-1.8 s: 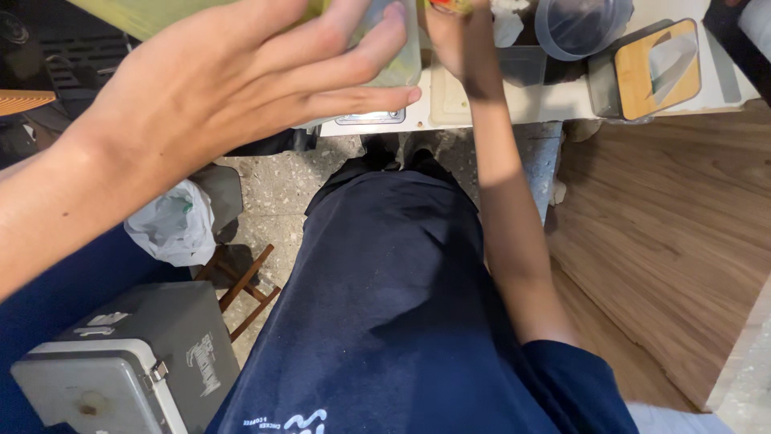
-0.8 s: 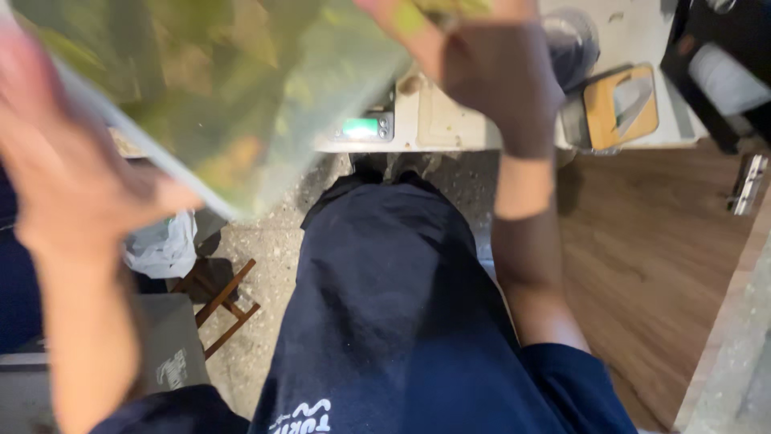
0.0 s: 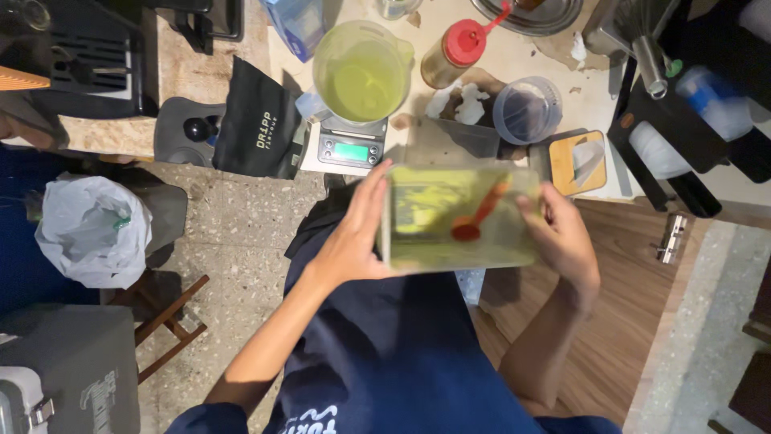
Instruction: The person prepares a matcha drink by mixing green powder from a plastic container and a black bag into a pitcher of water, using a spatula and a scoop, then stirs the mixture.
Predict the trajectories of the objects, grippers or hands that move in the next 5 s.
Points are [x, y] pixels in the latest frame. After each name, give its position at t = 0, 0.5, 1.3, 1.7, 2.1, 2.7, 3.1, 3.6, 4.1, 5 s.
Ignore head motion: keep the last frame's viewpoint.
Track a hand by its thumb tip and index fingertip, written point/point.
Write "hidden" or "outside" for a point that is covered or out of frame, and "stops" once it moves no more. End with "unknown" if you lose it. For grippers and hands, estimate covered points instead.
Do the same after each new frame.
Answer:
clear plastic container with green powder: [460, 219] [485, 141] [369, 89] stops
black DRIPP powder bag: [258, 123] [263, 131] [161, 310] outside outside [12, 400] [57, 331] [8, 415] outside outside
left hand: [413, 269]/[382, 182] [266, 158]/[225, 160] [173, 290]/[178, 283] [102, 369]/[112, 355] [42, 398]/[39, 361] [99, 321]/[93, 318] [99, 279]/[99, 274] [73, 334]/[78, 332] [35, 387]/[24, 387] [40, 399]/[48, 399]
right hand: [517, 201]/[520, 201] [539, 147]/[546, 144] [327, 270]/[320, 246] [27, 390]/outside [5, 385]/[21, 377] [24, 324]/[64, 325] [59, 252]/[89, 248] [36, 347]/[48, 328] outside/[10, 398] [175, 226]/[176, 219]

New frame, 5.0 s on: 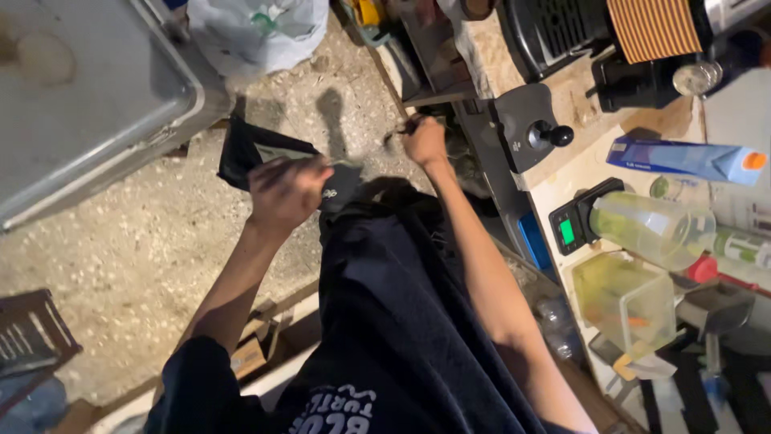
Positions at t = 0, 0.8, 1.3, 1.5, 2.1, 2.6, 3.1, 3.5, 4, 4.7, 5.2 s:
orange measuring scoop: [636, 322] [636, 322] [636, 322] [636, 322] [636, 322] [636, 322] [636, 322] [636, 322] [636, 322] [636, 322] [599, 349]
black DRIPP powder bag: [283, 169] [184, 207] [196, 136] [286, 99] [578, 207] [637, 242] [647, 256] [650, 253] [653, 264] [643, 255] [639, 241]
black tear-off bag strip: [402, 129] [196, 7] hidden hidden hidden hidden hidden hidden hidden hidden hidden
left hand: [316, 156]/[311, 160] [131, 246]/[148, 250] [161, 156]/[169, 157] [261, 91]/[265, 97] [572, 184]/[572, 179] [618, 229]/[617, 226] [642, 252]/[636, 253] [653, 260]/[651, 253] [666, 270]/[647, 261] [649, 251]/[639, 240] [651, 234]/[643, 221]
right hand: [409, 131]/[412, 126] [194, 4]/[195, 4] [236, 15]/[239, 35] [377, 40]/[338, 71] [618, 208]/[614, 205] [640, 241]/[659, 240] [645, 262]/[652, 256] [637, 262]/[621, 263] [641, 271]/[630, 268] [616, 340]/[621, 329] [577, 339]/[572, 341]

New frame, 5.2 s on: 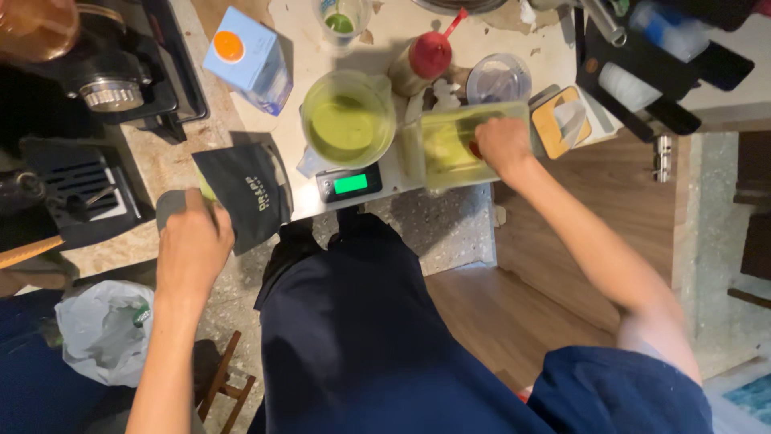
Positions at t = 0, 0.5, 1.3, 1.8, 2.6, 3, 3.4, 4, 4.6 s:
clear plastic container with green powder: [467, 146] [467, 146] [457, 119] [441, 80] [434, 69] outside stops
orange measuring scoop: [482, 147] [520, 101] [478, 110] [458, 76] [461, 63] [506, 149] [468, 139] [485, 103] [512, 48]
black DRIPP powder bag: [247, 193] [242, 181] [247, 182] [246, 182] [244, 183] [243, 195] [303, 280] [527, 132] [589, 70]
left hand: [219, 205]/[206, 210] [218, 199]/[214, 219] [224, 197]/[221, 212] [225, 197]/[222, 211] [224, 195]/[221, 212] [221, 208]/[218, 230] [296, 316]/[272, 331] [486, 109]/[496, 98] [550, 14]/outside
right hand: [486, 140]/[491, 142] [552, 113]/[548, 105] [502, 107]/[499, 100] [484, 73]/[478, 67] [482, 50]/[483, 50] [525, 149]/[528, 147] [469, 156]/[477, 140] [546, 159]/[521, 120] [622, 125]/[613, 98]

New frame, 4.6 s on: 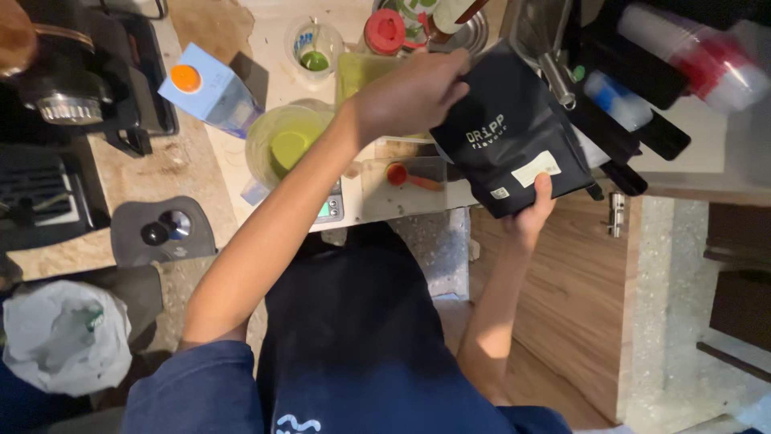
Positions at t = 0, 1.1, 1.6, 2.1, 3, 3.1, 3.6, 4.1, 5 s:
black DRIPP powder bag: [508, 130] [509, 36] [465, 32] [462, 34] [453, 42] [461, 39] [463, 37] [461, 34] [449, 38]
left hand: [461, 89]/[458, 73] [466, 86]/outside unknown
right hand: [548, 175]/[539, 148] [506, 41]/outside [471, 45]/[482, 1] [467, 53]/[483, 5] [465, 60]/[487, 31] [476, 43]/[475, 38] [464, 59]/[514, 15] [497, 27]/outside [482, 27]/[488, 2]

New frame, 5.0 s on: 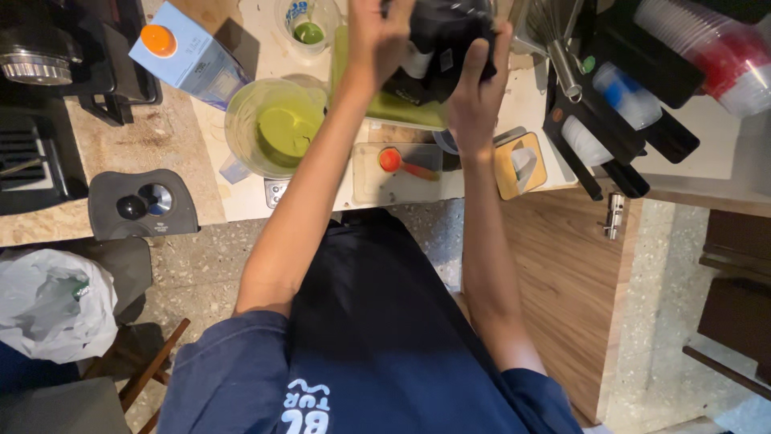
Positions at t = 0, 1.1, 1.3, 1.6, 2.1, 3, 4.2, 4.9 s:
black DRIPP powder bag: [440, 48] [429, 42] [437, 41] [434, 41] [452, 34] [444, 30] [443, 13] [432, 16]
left hand: outside [405, 21]/outside [402, 27]/outside [425, 41]/[382, 2] [417, 33]/[404, 3] [408, 41]/[380, 4] [391, 68]/[383, 19] [363, 67]/[369, 42]
right hand: [479, 44]/[487, 11] [431, 87]/[439, 59] [425, 98]/[437, 51] [432, 81]/[427, 81] [436, 92]/[432, 86] [443, 82]/[436, 72] [446, 74]/[444, 75] [432, 80]/[429, 74]

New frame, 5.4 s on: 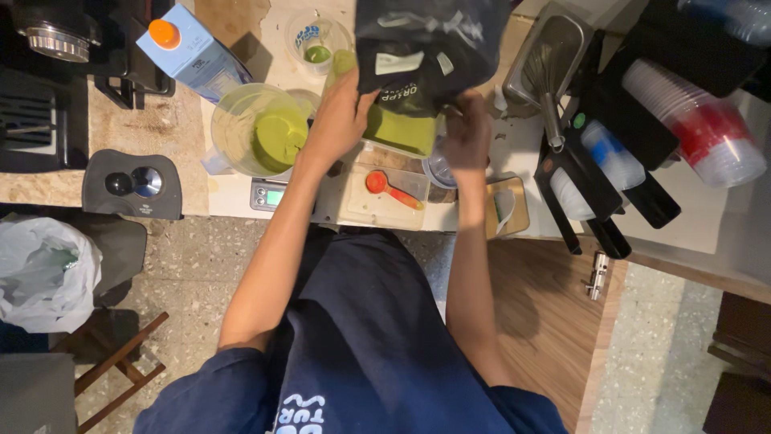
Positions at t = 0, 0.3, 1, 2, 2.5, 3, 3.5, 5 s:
black DRIPP powder bag: [426, 54] [425, 54] [420, 55] [442, 55] [440, 47] [430, 52] [444, 51] [446, 47]
left hand: [374, 90]/[376, 76] [370, 88]/[373, 67] [362, 85]/[367, 69] [379, 101]/[358, 74] [386, 87]/[382, 71] [371, 79]/[371, 68] [375, 93]/[374, 53] [365, 83]/[362, 39]
right hand: [452, 112]/[452, 97] [434, 111]/[440, 105] [441, 102]/[446, 110] [440, 110]/[424, 89] [435, 82]/[442, 102] [424, 92]/[422, 90] [437, 78]/[444, 105] [423, 101]/[427, 92]

